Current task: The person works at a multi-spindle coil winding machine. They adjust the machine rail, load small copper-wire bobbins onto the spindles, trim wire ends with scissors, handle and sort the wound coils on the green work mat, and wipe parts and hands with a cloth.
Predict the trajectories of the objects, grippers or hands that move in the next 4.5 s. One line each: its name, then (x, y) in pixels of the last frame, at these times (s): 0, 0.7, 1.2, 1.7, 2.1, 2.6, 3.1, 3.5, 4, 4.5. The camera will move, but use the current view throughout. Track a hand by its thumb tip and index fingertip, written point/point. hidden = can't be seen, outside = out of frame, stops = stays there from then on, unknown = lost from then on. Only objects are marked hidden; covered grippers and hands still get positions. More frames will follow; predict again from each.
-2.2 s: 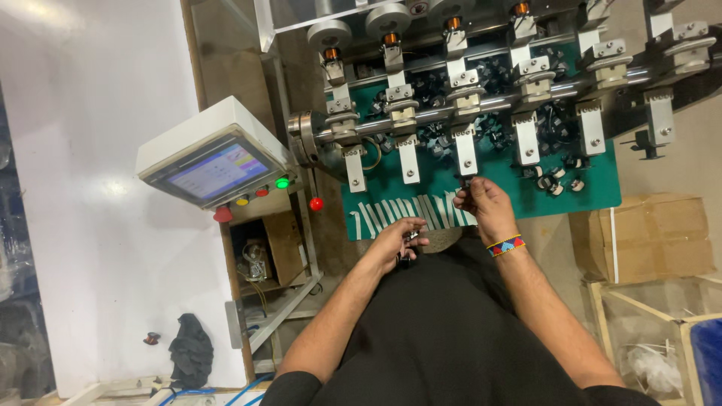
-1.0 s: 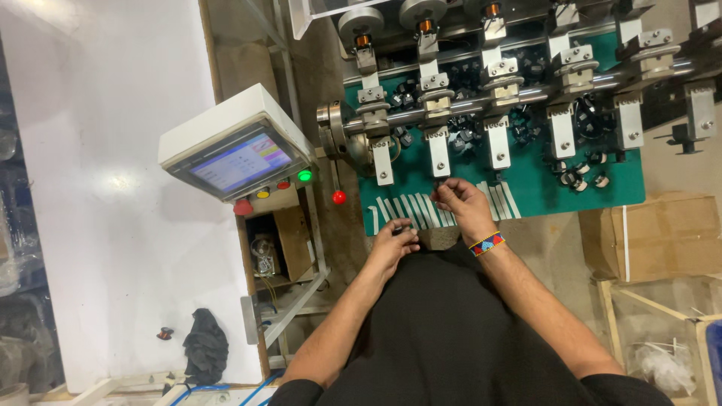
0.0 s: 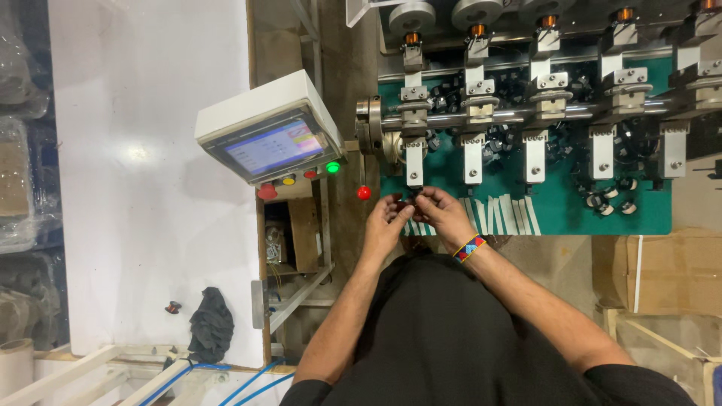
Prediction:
bunch of white-taped coils: (610, 200) (610, 200) (610, 200) (610, 200) (610, 200) (610, 200) (610, 200) (612, 184) (558, 228) (378, 335)
left hand: (412, 207)/(402, 191) (399, 215)/(398, 215) (425, 273)/(419, 277) (450, 267)/(437, 280) (456, 269)/(446, 282) (458, 267)/(447, 281) (453, 262)/(443, 276) (456, 274)/(447, 287) (435, 286)/(427, 293) (405, 323)/(401, 318)
right hand: (419, 197)/(415, 192) (513, 218)/(527, 201) (581, 193)/(621, 175) (585, 202)/(596, 186) (587, 204)/(594, 185) (593, 203)/(599, 183) (600, 198)/(605, 178) (596, 194)/(606, 179) (557, 215)/(537, 216) (386, 349)/(374, 341)

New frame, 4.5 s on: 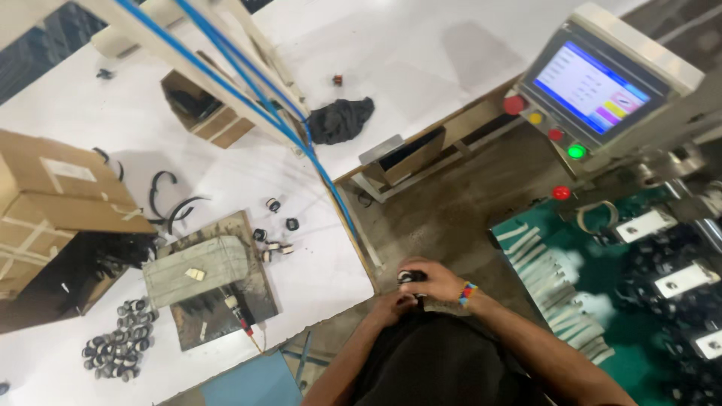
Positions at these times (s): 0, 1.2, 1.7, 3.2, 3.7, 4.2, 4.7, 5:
dark grey cloth: (340, 120) (412, 138) (554, 288) (478, 164) (416, 79) stops
bunch of white-taped coils: (411, 279) (283, 224) stops
left hand: (423, 298)/(420, 292) (417, 154)/(411, 143) (581, 313)/(587, 282) (418, 94)/(409, 63) (406, 85)/(392, 68) (467, 88)/(458, 69) (463, 97)/(454, 74) (462, 105)/(452, 77)
right hand: (406, 292)/(402, 278) (522, 310)/(521, 296) (549, 287)/(542, 270) (496, 124)/(485, 129) (445, 93)/(445, 79) (483, 91)/(482, 83) (472, 105)/(481, 91) (466, 112)/(479, 92)

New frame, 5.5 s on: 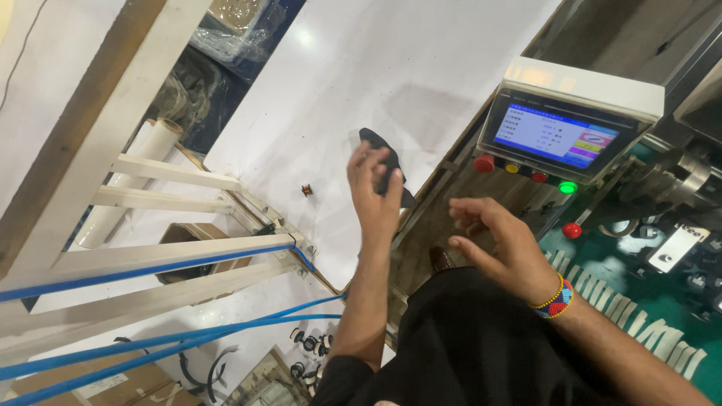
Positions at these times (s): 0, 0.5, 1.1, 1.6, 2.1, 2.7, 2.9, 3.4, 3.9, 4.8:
dark grey cloth: (386, 167) (428, 177) (476, 224) (642, 289) (695, 372) (612, 286) (630, 281) (659, 255) (702, 314) (681, 394)
left hand: (402, 180)/(389, 159) (421, 189)/(421, 178) (474, 223)/(487, 207) (672, 330)/(653, 289) outside/(709, 300) (705, 345)/(680, 284) (710, 333)/(685, 278) (717, 335)/(694, 286) outside/(709, 370) outside
right hand: (457, 247)/(456, 214) (481, 244)/(478, 222) (524, 237)/(519, 221) (638, 319)/(624, 297) (703, 353)/(681, 325) (615, 312)/(591, 289) (607, 319)/(585, 296) (631, 334)/(608, 308) (685, 344)/(663, 313) (679, 402)/(671, 371)

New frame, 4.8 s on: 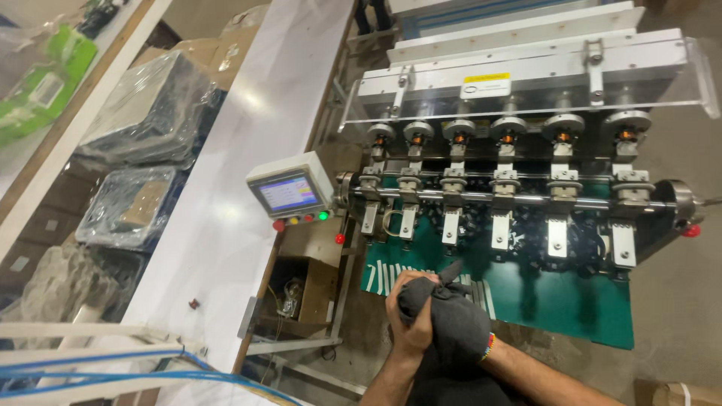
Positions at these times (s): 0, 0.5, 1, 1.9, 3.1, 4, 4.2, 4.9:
dark grey cloth: (443, 316) (429, 305) (460, 316) (465, 286) (480, 310) (482, 327) (479, 325) (467, 312)
left hand: (430, 290)/(433, 283) (413, 283)/(418, 269) (436, 354)/(449, 258) (449, 285)/(440, 253) (437, 309)/(419, 292) (447, 317)/(429, 311) (449, 319)/(431, 315) (435, 309)/(423, 303)
right hand: (426, 318)/(417, 301) (412, 322)/(402, 303) (420, 360)/(436, 279) (455, 295)/(452, 267) (467, 320)/(462, 294) (470, 326)/(460, 300) (464, 332)/(457, 301) (454, 312)/(445, 295)

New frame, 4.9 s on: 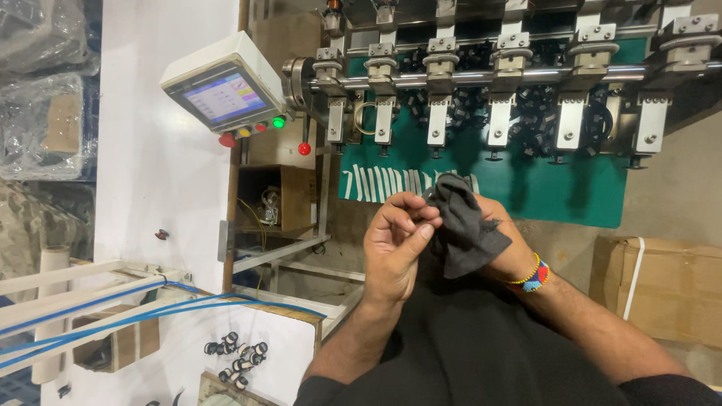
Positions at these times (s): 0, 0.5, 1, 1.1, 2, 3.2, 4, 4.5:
dark grey cloth: (463, 226) (379, 224) (216, 194) (196, 196) (185, 203) stops
left hand: (425, 227)/(409, 223) (362, 214)/(357, 203) (212, 181)/(203, 187) (191, 188)/(167, 190) (347, 219)/(355, 217) (292, 174)/(284, 164) (321, 202)/(325, 186) (294, 132)/(308, 140)
right hand: (446, 224)/(434, 204) (382, 227)/(367, 232) (408, 214)/(408, 207) (425, 217)/(428, 211) (441, 231)/(447, 231) (441, 233)/(446, 234) (445, 228)/(452, 229) (580, 207)/(574, 221)

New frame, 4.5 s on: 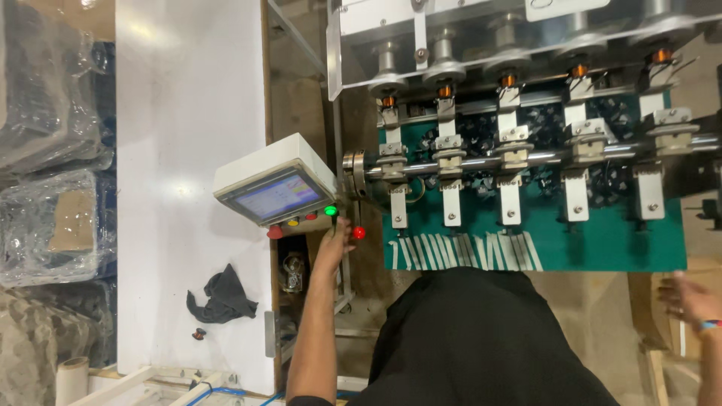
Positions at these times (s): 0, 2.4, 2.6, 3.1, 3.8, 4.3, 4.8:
thin roll of masking tape: (412, 189) (412, 189) (412, 189) (412, 189) (412, 189) (419, 203) (459, 258)
left hand: (340, 215)/(350, 217) (325, 204)/(335, 194) (322, 215)/(348, 205) (455, 318)/(449, 318) (416, 327)/(421, 314) (382, 293)/(381, 291) (443, 264)/(439, 243)
right hand: (654, 263)/(643, 273) outside outside (572, 237)/(568, 228) (438, 223)/(423, 194) (413, 220)/(409, 214) (466, 281)/(465, 272)

